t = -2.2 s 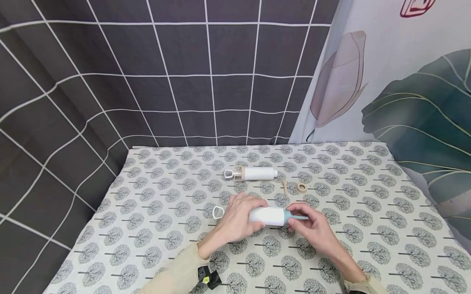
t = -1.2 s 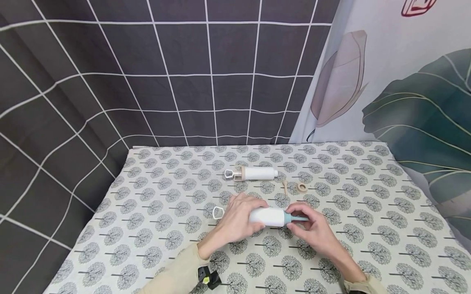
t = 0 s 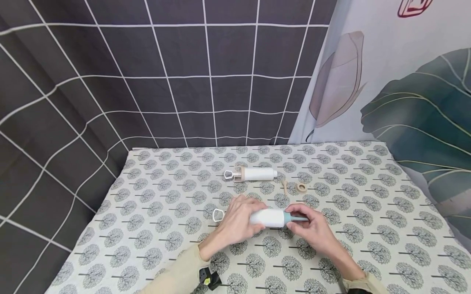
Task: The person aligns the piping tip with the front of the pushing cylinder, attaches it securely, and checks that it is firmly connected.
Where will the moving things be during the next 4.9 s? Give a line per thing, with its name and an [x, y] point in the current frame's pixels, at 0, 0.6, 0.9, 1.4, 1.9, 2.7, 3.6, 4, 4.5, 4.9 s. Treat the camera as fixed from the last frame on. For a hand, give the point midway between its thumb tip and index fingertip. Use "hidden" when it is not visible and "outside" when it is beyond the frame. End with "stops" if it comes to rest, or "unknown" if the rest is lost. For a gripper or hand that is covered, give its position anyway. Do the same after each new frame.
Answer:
white piping syringe with teal trim: [258, 217] [256, 216] [254, 216] [247, 213] [241, 211] [234, 207] stops
teal piping tip with collar: [292, 218] [289, 218] [287, 218] [279, 214] [273, 211] [262, 207] stops
left hand: [268, 220] [265, 219] [262, 218] [256, 215] [251, 212] [243, 208] [243, 206] [252, 193] [270, 186] [282, 184]
right hand: [290, 220] [286, 220] [288, 220] [291, 218] [293, 216] [294, 216] [295, 216] [296, 215] [304, 205] [309, 199]

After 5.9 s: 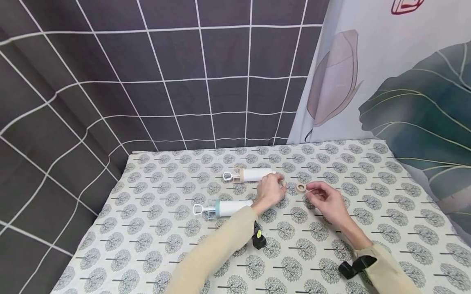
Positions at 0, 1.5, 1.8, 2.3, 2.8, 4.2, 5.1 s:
right hand: [311, 193] [303, 188] [303, 188] [304, 189] [305, 189] [302, 196] [297, 196]

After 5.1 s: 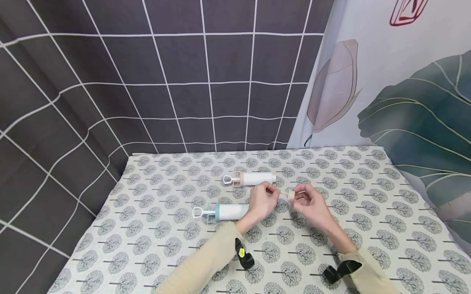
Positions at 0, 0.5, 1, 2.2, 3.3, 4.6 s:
slim beige piping tip: [284, 192] [287, 193] [290, 196] [294, 199] stops

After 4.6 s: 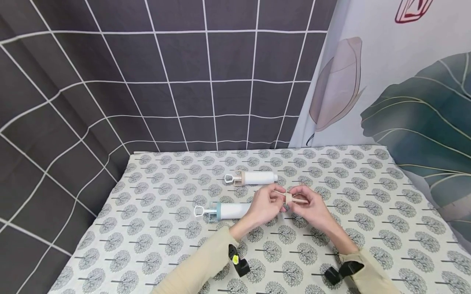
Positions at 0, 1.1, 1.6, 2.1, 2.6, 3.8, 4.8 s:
left hand: [288, 197] [276, 185] [268, 177] [263, 172] [261, 170] [260, 176] [259, 179]

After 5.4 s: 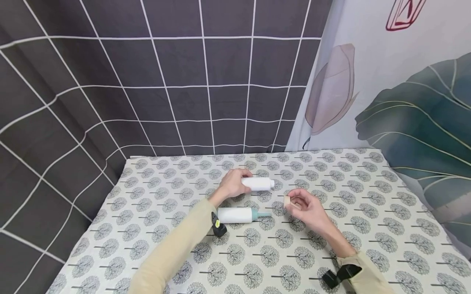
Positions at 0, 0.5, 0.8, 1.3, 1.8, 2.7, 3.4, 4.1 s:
white piping syringe with beige trim: [251, 184] [251, 186] [250, 189] [250, 194] [250, 198] stops
left hand: [255, 184] [255, 187] [254, 190] [254, 196] [254, 199] [254, 202] stops

